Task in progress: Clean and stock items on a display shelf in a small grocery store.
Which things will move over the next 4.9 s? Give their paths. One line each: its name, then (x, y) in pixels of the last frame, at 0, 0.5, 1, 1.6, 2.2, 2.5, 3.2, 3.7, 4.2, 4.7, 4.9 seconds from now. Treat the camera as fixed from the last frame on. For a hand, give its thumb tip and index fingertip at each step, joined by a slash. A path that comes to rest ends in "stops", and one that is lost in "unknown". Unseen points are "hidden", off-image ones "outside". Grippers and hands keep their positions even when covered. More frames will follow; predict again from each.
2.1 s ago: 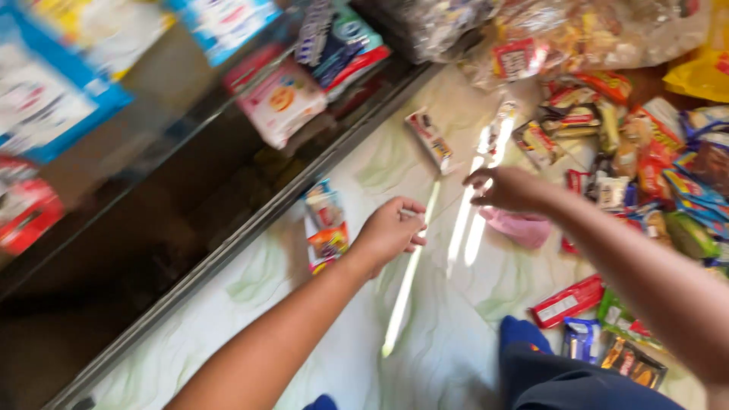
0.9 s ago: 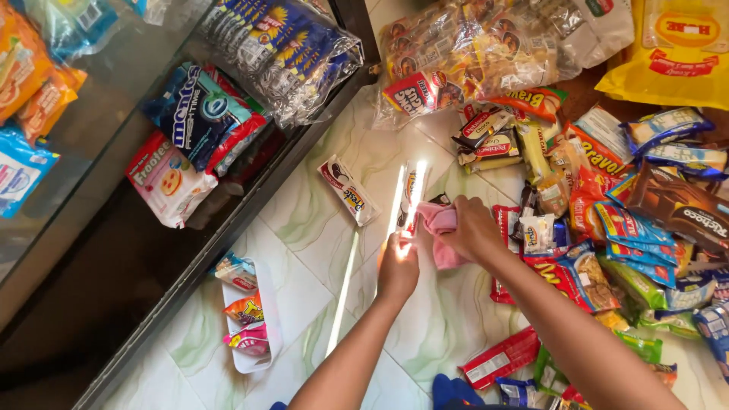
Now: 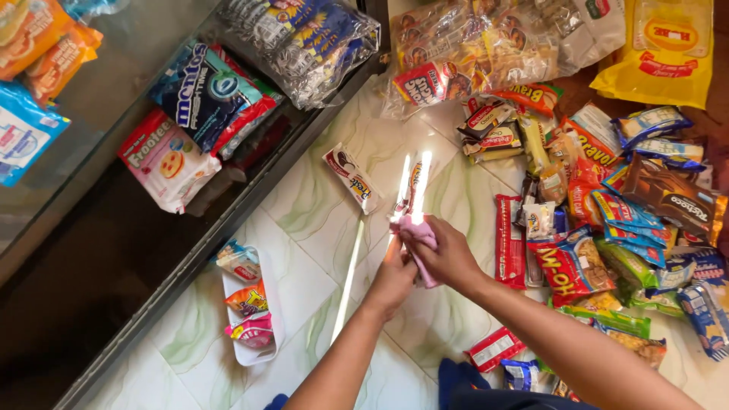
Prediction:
pink cleaning cloth: (419, 245) (414, 238) (440, 209) (453, 116) (458, 145) (406, 229) (417, 197) (431, 203) (396, 230) (491, 135) (479, 132)
brown Rebisco Choco biscuit pack: (401, 245) (387, 226) (404, 240) (359, 220) (307, 238) (315, 233) (315, 233) (315, 233) (315, 233) hidden hidden
brown Rebisco Choco biscuit pack: (487, 116) (487, 116) (487, 116) (487, 115) (486, 115) (464, 156) (409, 257) (399, 229) (376, 245) (320, 228) (321, 228)
brown Rebisco Choco biscuit pack: (494, 141) (494, 141) (494, 141) (494, 141) (494, 141) (494, 141) (494, 141) (494, 141) (494, 141) (494, 141) (476, 147)
left hand: (421, 254)/(416, 226) (393, 232)/(378, 215) (407, 234)/(398, 217) (359, 218)/(353, 206) (351, 216)/(339, 201) (382, 191)/(404, 195) (423, 256)/(425, 233) (386, 232)/(384, 225) (376, 226)/(370, 220) (324, 228)/(310, 215) (326, 227)/(314, 213)
right hand: (408, 238)/(420, 217) (401, 243)/(398, 225) (436, 198)/(430, 201) (453, 131)/(457, 111) (470, 148)/(471, 140) (428, 228)/(424, 218) (412, 196)/(417, 201) (419, 207)/(413, 193) (379, 229)/(377, 212) (483, 135)/(495, 126) (481, 136)/(483, 121)

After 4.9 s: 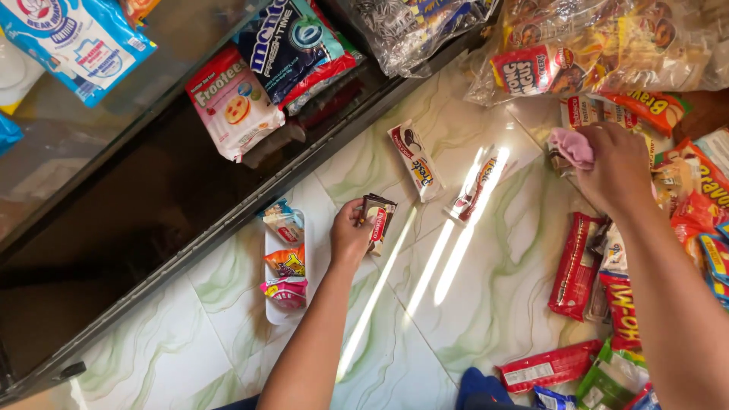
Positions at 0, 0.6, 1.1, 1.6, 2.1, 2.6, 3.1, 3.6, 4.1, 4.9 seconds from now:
pink cleaning cloth: (572, 148) (469, 229) (497, 218) (431, 237) (444, 299) (406, 275) (416, 271) (462, 281) (489, 261) (540, 222)
brown Rebisco Choco biscuit pack: (560, 163) (499, 208) (443, 250) (417, 243) (399, 239) (389, 219) (391, 217) (396, 209) (398, 223) (398, 223)
red and blue Ho-Mi noodle packet: (623, 310) (623, 310) (623, 310) (623, 310) (623, 310) (623, 310) (623, 310) (623, 310) (579, 290) (508, 260)
left hand: (376, 219)/(366, 202) (437, 236)/(443, 241) (421, 221)/(431, 211) (422, 218)/(438, 210) (406, 213)/(404, 213) (380, 223)/(379, 204) (390, 222)/(376, 203) (396, 217)/(376, 200) (593, 301)/(584, 264) (509, 252)/(522, 241)
right hand: (573, 153)/(581, 136) (463, 224)/(467, 201) (499, 201)/(511, 174) (442, 254)/(437, 229) (422, 269)/(422, 238) (396, 247)/(396, 251) (398, 238)/(397, 242) (449, 249)/(446, 251) (624, 309)/(632, 283) (522, 236)/(528, 208)

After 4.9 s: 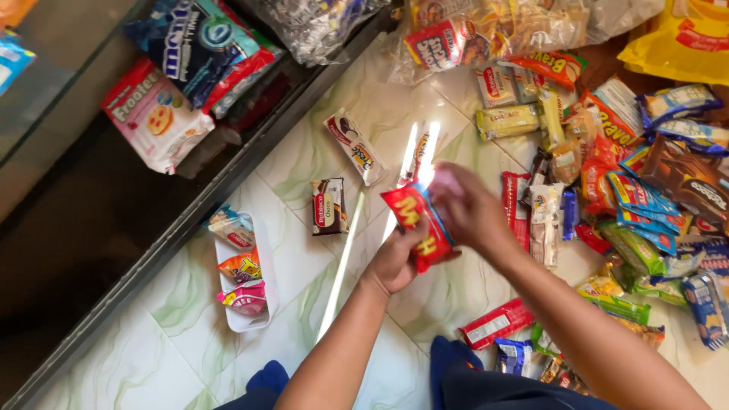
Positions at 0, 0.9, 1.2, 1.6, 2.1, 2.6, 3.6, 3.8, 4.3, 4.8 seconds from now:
pink cleaning cloth: (444, 184) (487, 164) (421, 216) (456, 187) (453, 188) (414, 222) (382, 234) (382, 256) (345, 280) (345, 280)
red and blue Ho-Mi noodle packet: (420, 225) (423, 203) (423, 206) (423, 209) (423, 231) (372, 194) (280, 235) (257, 248) outside outside
left hand: (422, 218)/(437, 205) (422, 225)/(407, 192) (434, 234)/(425, 210) (445, 230)/(426, 193) (433, 239)/(421, 190) (375, 203)/(376, 188) (282, 244)/(271, 230) (263, 254)/(251, 238) outside outside
right hand: (431, 201)/(432, 173) (466, 172)/(483, 157) (413, 223)/(410, 180) (444, 168)/(448, 159) (436, 205)/(440, 172) (404, 231)/(405, 205) (368, 259)/(367, 241) (372, 274)/(346, 239) outside/(81, 371) outside

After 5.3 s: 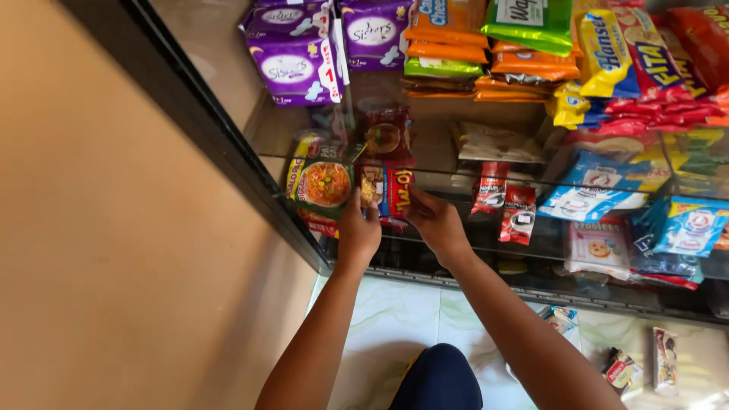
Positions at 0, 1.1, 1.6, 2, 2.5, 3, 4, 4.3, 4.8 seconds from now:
pink cleaning cloth: outside outside outside outside outside (634, 393) outside outside outside
red and blue Ho-Mi noodle packet: (386, 190) (387, 174) (378, 179) (378, 181) (387, 171) stops
left hand: (376, 202)/(361, 188) (378, 207)/(356, 186) (376, 213)/(353, 194) (380, 229)/(348, 207) (509, 290)/(499, 271) (635, 393)/(637, 383) outside outside outside/(653, 392)
right hand: (405, 214)/(408, 190) (415, 175)/(400, 176) (407, 178)/(388, 178) (420, 182)/(403, 184) (558, 275)/(540, 260) (651, 391)/(674, 385) outside outside outside

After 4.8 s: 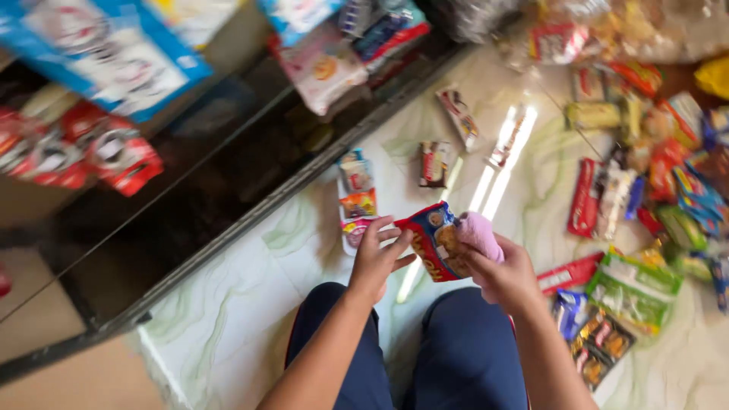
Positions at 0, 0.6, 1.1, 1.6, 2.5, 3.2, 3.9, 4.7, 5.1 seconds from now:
pink cleaning cloth: (478, 239) (324, 242) (320, 233) (261, 270) (226, 350) outside (10, 287) (57, 287) (158, 249)
red and blue Ho-Mi noodle packet: (435, 241) (289, 266) (247, 291) (199, 264) (107, 357) outside outside outside outside
left hand: (411, 238)/(404, 218) (316, 246)/(333, 224) (271, 256)/(290, 236) (240, 282)/(248, 252) (135, 316)/(154, 292) outside outside outside outside
right hand: (458, 255)/(455, 248) (316, 258)/(323, 220) (316, 245)/(324, 226) (255, 281)/(266, 262) (201, 341)/(197, 297) outside outside (18, 285)/(12, 222) (158, 196)/(150, 216)

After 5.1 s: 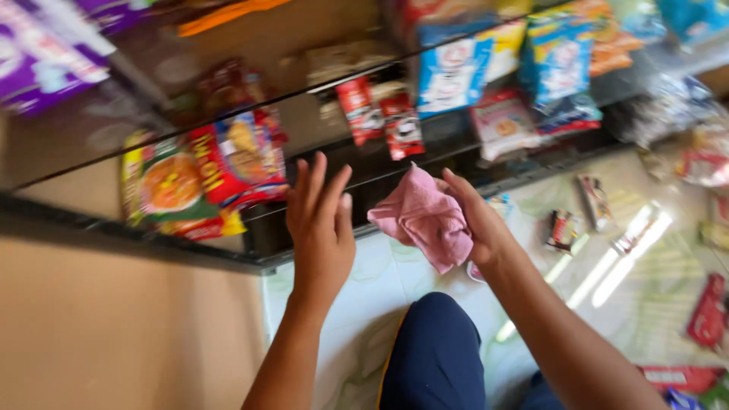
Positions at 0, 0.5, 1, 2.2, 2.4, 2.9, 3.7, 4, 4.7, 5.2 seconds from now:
pink cleaning cloth: (425, 216) (624, 324) outside (611, 305) (584, 299) (548, 303) (586, 234) (602, 252) (552, 330) (586, 234)
green pancit canton noodle packet: outside outside outside (566, 263) (517, 261) (523, 274) (527, 254) (571, 282) (539, 285) (553, 299)
left hand: (349, 198)/(348, 167) (637, 304)/(643, 288) outside (599, 301)/(581, 268) (538, 298)/(531, 275) (526, 291)/(503, 259) (555, 273)/(532, 242) (586, 308)/(567, 256) (523, 280)/(542, 283) (545, 274)/(568, 258)
right hand: (439, 176)/(415, 191) (636, 318)/(641, 300) outside (620, 302)/(611, 277) (588, 298)/(589, 277) (558, 297)/(558, 279) (578, 255)/(594, 226) (611, 231)/(596, 224) (558, 346)/(565, 315) (601, 244)/(593, 227)

